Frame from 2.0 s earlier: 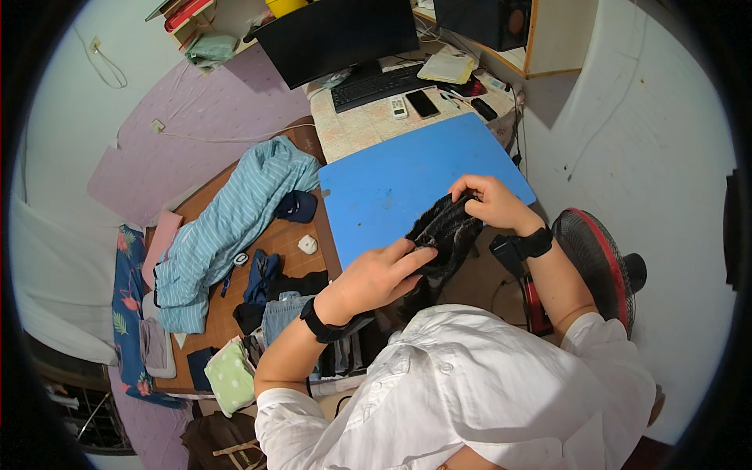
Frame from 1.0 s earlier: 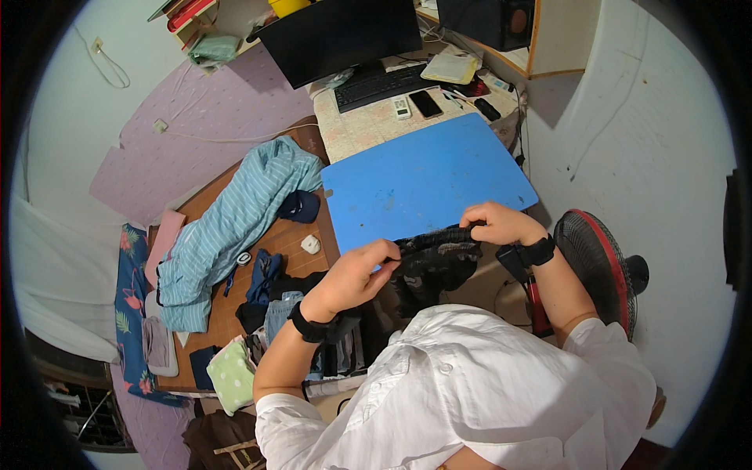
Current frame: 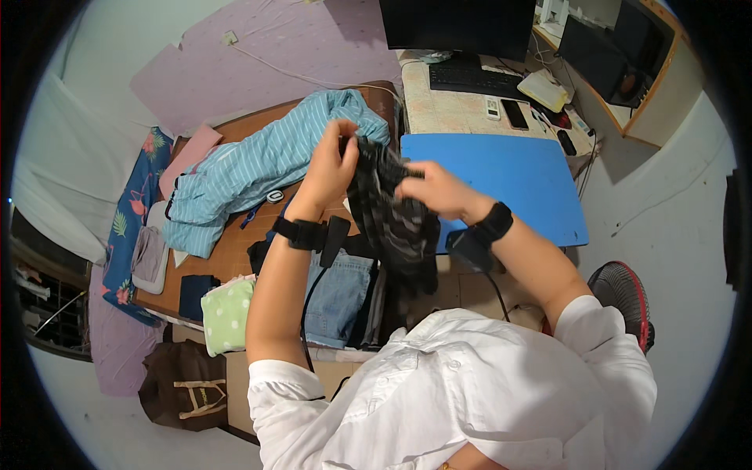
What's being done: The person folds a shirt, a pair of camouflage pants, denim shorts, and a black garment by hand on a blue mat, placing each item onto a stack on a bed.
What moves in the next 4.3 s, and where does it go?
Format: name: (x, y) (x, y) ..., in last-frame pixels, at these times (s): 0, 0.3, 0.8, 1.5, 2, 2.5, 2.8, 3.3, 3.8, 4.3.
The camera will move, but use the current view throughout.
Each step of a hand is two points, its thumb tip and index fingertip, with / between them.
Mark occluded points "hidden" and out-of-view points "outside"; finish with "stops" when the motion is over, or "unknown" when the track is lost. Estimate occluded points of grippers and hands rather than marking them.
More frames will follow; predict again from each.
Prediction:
camouflage pants: (394, 221) (384, 190) (375, 138) (471, 123) (466, 127) (477, 111) (482, 193) (492, 192) stops
left hand: (359, 140)/(353, 129) (374, 185)/(352, 158) (381, 196)/(370, 180) (419, 194)/(416, 184) (389, 197)/(388, 192) (399, 161)/(403, 145) (448, 230)/(451, 217) (479, 180)/(477, 173) (461, 161)/(455, 158) (464, 149)/(461, 142)
right hand: (399, 191)/(396, 194) (379, 120)/(371, 124) (369, 63)/(367, 69) (518, 61)/(510, 60) (517, 69)/(510, 70) (575, 103)/(564, 99) (575, 208)/(577, 214) (567, 207)/(576, 209) (559, 188)/(568, 190) (565, 187)/(571, 191)

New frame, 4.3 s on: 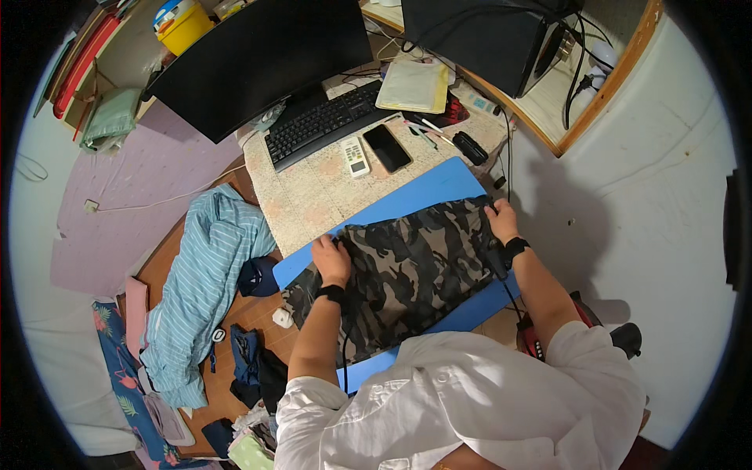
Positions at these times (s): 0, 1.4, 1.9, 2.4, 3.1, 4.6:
camouflage pants: (399, 273) (356, 293) (355, 294) (379, 280) (393, 278) (364, 298)
left hand: (343, 243)/(335, 237) (417, 324)/(412, 325) (393, 349)/(393, 343) (366, 334)/(353, 313) (337, 334)/(315, 324) (284, 344)/(289, 345)
right hand: (487, 209)/(497, 204) (398, 268)/(404, 255) (417, 267)/(426, 251) (468, 226)/(473, 221) (431, 268)/(430, 252) (416, 313)/(418, 311)

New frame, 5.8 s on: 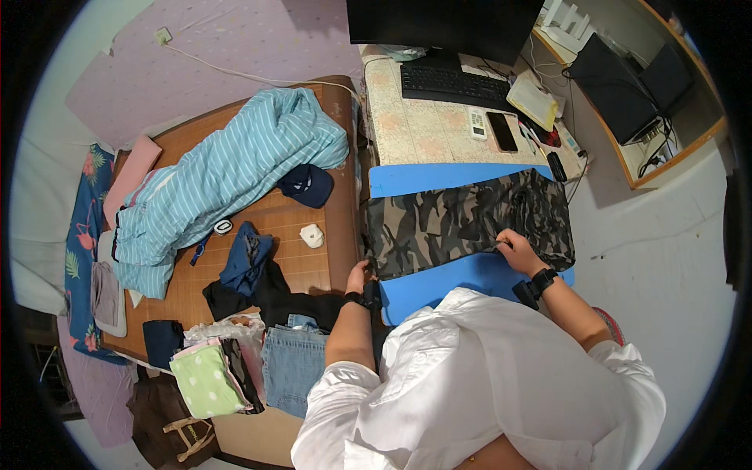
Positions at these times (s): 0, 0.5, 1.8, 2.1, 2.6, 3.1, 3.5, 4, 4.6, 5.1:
camouflage pants: (468, 223) (469, 208) (482, 221) (479, 179) (456, 233) (463, 230) (500, 222) (499, 225) stops
left hand: (365, 257)/(371, 260) (324, 206)/(323, 209) (334, 156)/(336, 160) (318, 137)/(320, 145) (316, 271)/(317, 274) (320, 237)/(320, 233) (492, 268)/(505, 240) (420, 287)/(430, 264) (418, 233)/(418, 222) (408, 203)/(404, 199)
right hand: (500, 244)/(501, 243) (515, 227)/(516, 226) (505, 248)/(514, 246) (519, 235)/(523, 227) (503, 239)/(507, 225) (509, 240)/(515, 222) (503, 237)/(501, 229) (486, 247)/(503, 230) (505, 251)/(511, 237) (495, 276)/(496, 256)

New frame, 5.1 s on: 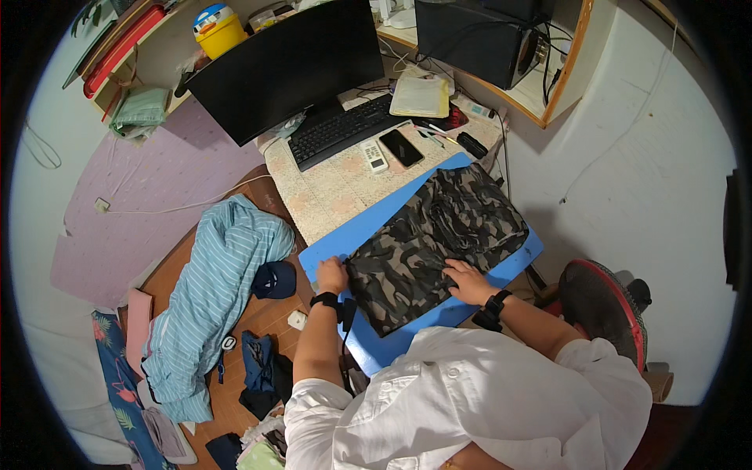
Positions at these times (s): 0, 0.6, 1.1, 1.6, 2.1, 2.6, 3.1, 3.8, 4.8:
camouflage pants: (435, 244) (413, 244) (413, 255) (411, 256) (362, 276) (365, 280) (359, 281) (355, 261) (392, 268)
left hand: (345, 267)/(340, 265) (426, 278)/(418, 255) (418, 290)/(414, 267) (467, 300)/(456, 261) (401, 283)/(393, 265) (343, 312)/(335, 305) (333, 318)/(321, 310) (307, 269)/(305, 259) (346, 298)/(335, 296)
right hand: (452, 289)/(444, 270) (487, 222)/(501, 208) (494, 244)/(507, 240) (483, 222)/(483, 205) (354, 250)/(349, 231) (388, 277)/(385, 269) (411, 306)/(403, 285) (401, 243)/(397, 237) (423, 301)/(420, 298)

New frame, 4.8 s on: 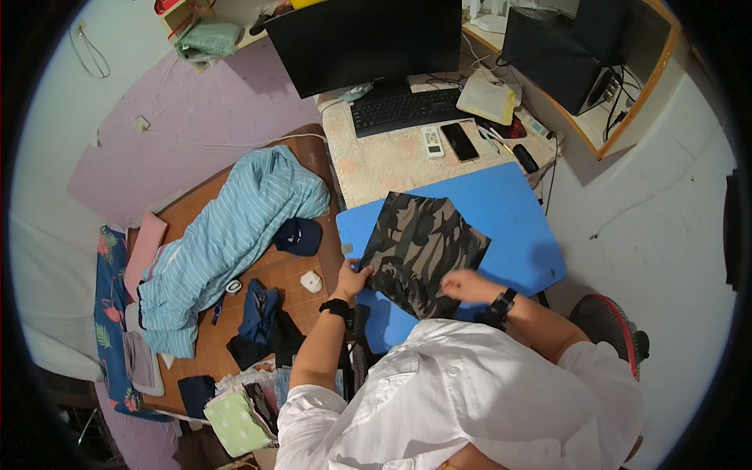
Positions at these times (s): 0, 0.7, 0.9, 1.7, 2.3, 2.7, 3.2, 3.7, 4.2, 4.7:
camouflage pants: (423, 253) (410, 264) (407, 265) (411, 271) (411, 269) (415, 273) (422, 271) (429, 276) (431, 285) (438, 278)
left hand: (369, 270)/(358, 266) (363, 270)/(349, 272) (368, 275)/(358, 277) (356, 266)/(343, 269) (361, 265)/(358, 271) (360, 273)/(356, 272) (385, 298)/(376, 288) (431, 327)/(421, 313) (428, 335)/(419, 322) (401, 330)/(390, 316)
right hand: (445, 292)/(442, 288) (464, 251)/(470, 246) (458, 234)/(465, 222) (436, 228)/(440, 228) (427, 222)/(439, 225) (455, 219)/(457, 223) (470, 218)/(468, 224) (505, 221)/(498, 229) (491, 292)/(495, 295) (512, 257)/(504, 248)

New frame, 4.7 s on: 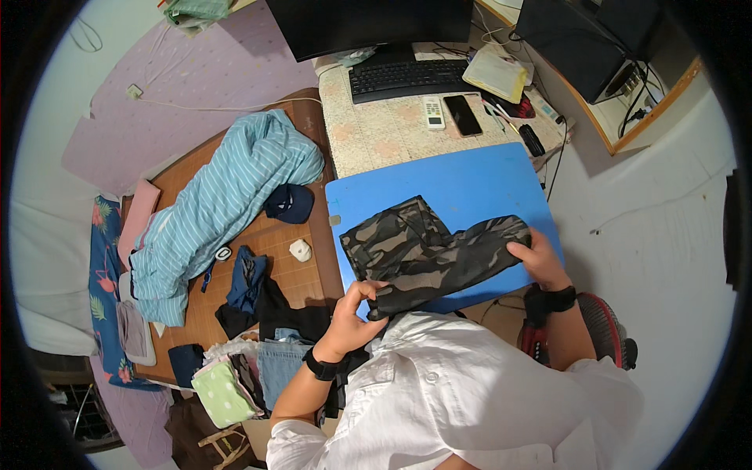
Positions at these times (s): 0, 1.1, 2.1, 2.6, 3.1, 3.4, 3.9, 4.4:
camouflage pants: (429, 261) (400, 250) (402, 268) (366, 375) outside outside (197, 428) (230, 392)
left hand: (385, 313)/(374, 298) (344, 238)/(338, 240) (390, 291)/(390, 294) (338, 386)/(340, 377) outside outside (191, 434)/(190, 427) (229, 405)/(226, 401)
right hand: (510, 247)/(502, 236) (437, 200)/(444, 190) (440, 264)/(434, 259) (392, 333)/(382, 324) (281, 463)/(280, 454) (268, 463)/(267, 454) (198, 407)/(196, 397) (249, 393)/(255, 380)

